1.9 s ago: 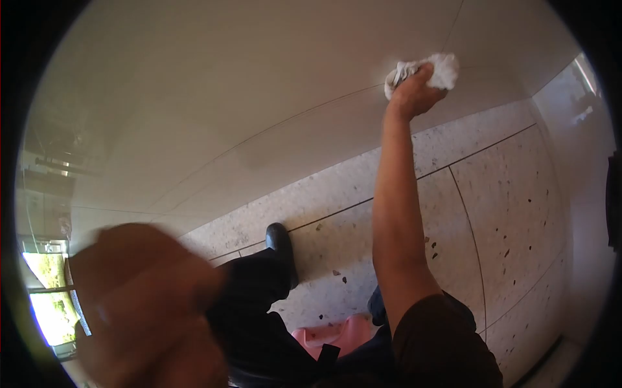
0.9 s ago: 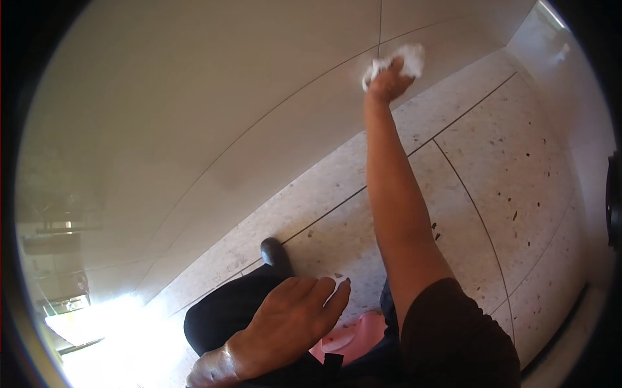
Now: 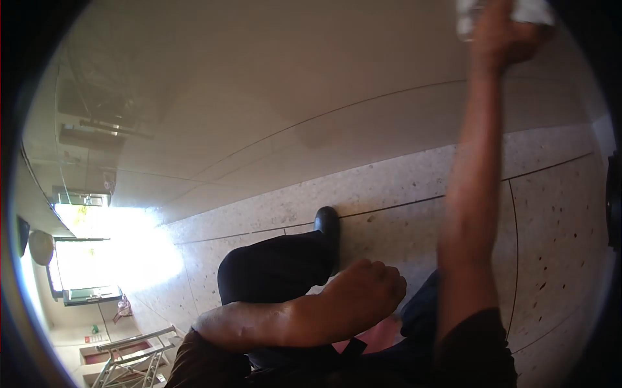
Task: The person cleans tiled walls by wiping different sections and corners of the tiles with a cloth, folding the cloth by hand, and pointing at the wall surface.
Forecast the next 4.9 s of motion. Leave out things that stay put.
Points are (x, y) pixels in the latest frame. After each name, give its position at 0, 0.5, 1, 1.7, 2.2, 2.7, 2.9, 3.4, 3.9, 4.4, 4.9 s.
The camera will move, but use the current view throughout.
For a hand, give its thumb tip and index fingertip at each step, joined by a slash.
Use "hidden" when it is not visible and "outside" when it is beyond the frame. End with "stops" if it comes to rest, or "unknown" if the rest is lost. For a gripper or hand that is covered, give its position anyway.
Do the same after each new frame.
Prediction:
white cloth: (505, 12) (539, 35) outside (520, 86) (468, 128) (474, 41) hidden hidden hidden hidden (46, 160)
left hand: (379, 307)/(397, 281) (381, 308)/(399, 283) (380, 310)/(401, 284) (392, 312)/(415, 288) (388, 314)/(415, 292) (383, 306)/(405, 285) (389, 309)/(408, 286) (377, 322)/(391, 304) (366, 326)/(376, 311) (381, 309)/(380, 303) (356, 282)/(363, 276)

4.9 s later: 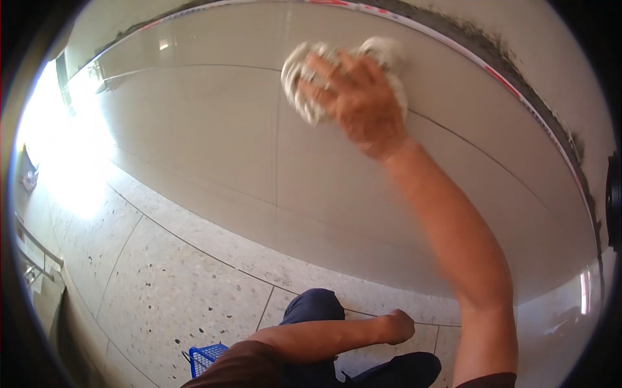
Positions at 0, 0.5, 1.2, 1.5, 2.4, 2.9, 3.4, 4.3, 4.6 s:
white cloth: (335, 80) (285, 127) (518, 167) (495, 293) (430, 332) (430, 317) (457, 358) (528, 340) (516, 332)
pink plastic stool: hidden hidden hidden hidden (330, 383) (337, 381) outside outside (479, 386)
left hand: (392, 336)/(393, 335) (387, 332)/(390, 326) (386, 336)/(390, 325) (444, 311)/(450, 285) (441, 323)/(431, 316) (437, 310)/(427, 311) (466, 344)/(452, 355) (533, 334)/(522, 340) (520, 329)/(511, 331)
right hand: (327, 95)/(307, 85) (278, 144)/(265, 141) (511, 180)/(517, 163) (502, 286)/(501, 277) outside outside outside outside outside

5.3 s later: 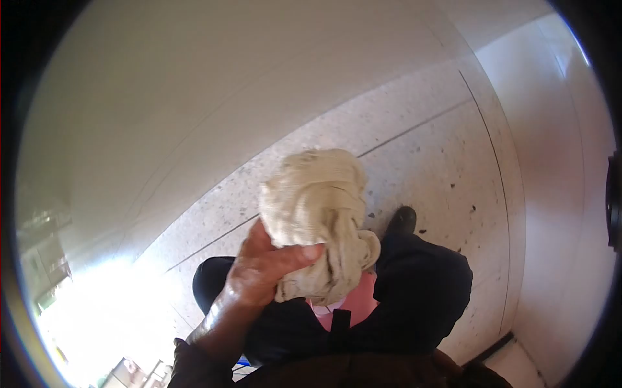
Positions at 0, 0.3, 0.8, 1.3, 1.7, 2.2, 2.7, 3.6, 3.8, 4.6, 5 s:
white cloth: (317, 221) (308, 283) outside hidden hidden hidden hidden hidden hidden hidden hidden
left hand: (320, 248)/(306, 198) (325, 313)/(312, 244) outside/(298, 368) outside/(133, 329) (283, 345)/(285, 312) (273, 362)/(263, 334) (308, 352)/(307, 327) (310, 330)/(305, 312) (312, 324)/(307, 306) (318, 308)/(317, 298) (297, 308)/(295, 298)
right hand: (387, 327)/(393, 313) (399, 304)/(403, 292) (454, 341)/(490, 306) unknown

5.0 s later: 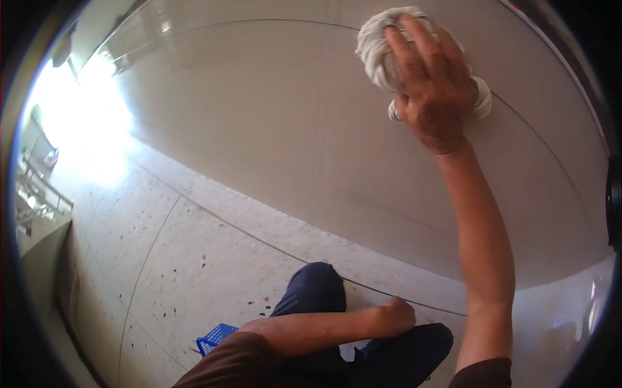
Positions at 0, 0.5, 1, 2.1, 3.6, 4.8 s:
white cloth: (408, 58) (336, 177) (405, 65) (364, 189) (421, 220) (455, 212)
left hand: (399, 327)/(397, 323) (403, 314)/(401, 310) (394, 317)/(392, 315) (394, 316)/(395, 313) (398, 317)/(398, 315) outside
right hand: (410, 71)/(396, 36) (334, 187)/(319, 177) (404, 45)/(396, 8) (362, 196)/(348, 188) (424, 220)/(416, 208) (451, 212)/(448, 200)

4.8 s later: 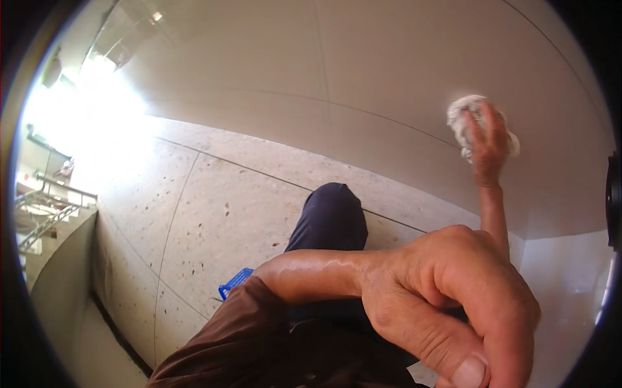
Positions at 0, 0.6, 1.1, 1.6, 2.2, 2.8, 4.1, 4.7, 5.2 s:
white cloth: (476, 126) (483, 129) (489, 115) (517, 105) (499, 165) (542, 157) (528, 177) (521, 192) (608, 166)
left hand: (469, 387)/outside outside (483, 297)/(486, 308) (482, 295)/(489, 301) (476, 286)/(486, 285) (458, 302)/(471, 300) (448, 315)/(463, 305) (435, 314)/(453, 303) (434, 311)/(454, 300)
right hand: (473, 127)/(467, 111) (484, 128)/(479, 109) (485, 116)/(509, 109) (513, 104)/(542, 101) (504, 161)/(520, 173) (544, 151)/(560, 164) (544, 177)/(543, 188) (538, 196)/(536, 201) unknown

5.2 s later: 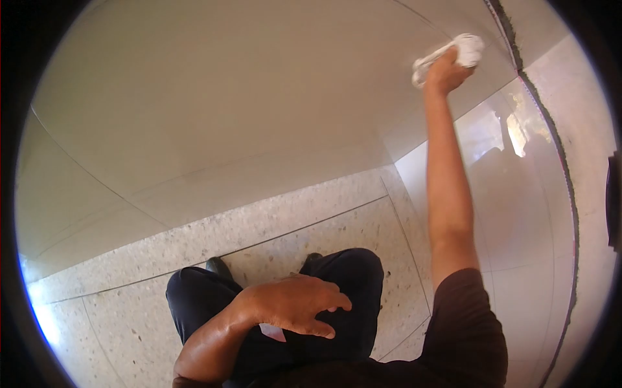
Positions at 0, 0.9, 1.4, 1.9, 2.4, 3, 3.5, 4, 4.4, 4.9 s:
white cloth: (452, 55) (269, 154) (123, 208) (237, 162) (337, 179) (413, 125) (305, 168) (371, 135) (301, 173) (318, 166)
left hand: (333, 333)/(346, 304) (330, 340)/(348, 313) outside/(292, 366) (263, 374)/(302, 347) (338, 228)/(380, 208) (390, 126)/(414, 122) (312, 187)/(318, 185) (365, 148)/(390, 143) (306, 185)/(316, 179) (332, 177)/(338, 172)
right hand: (453, 47)/(473, 56) (278, 143)/(269, 142) (124, 194)/(118, 201) (241, 151)/(226, 154) (347, 168)/(329, 162) (406, 170)/(435, 153) (373, 179)/(388, 169) (380, 187)/(396, 175) (389, 195)/(396, 185) (342, 203)/(352, 208)

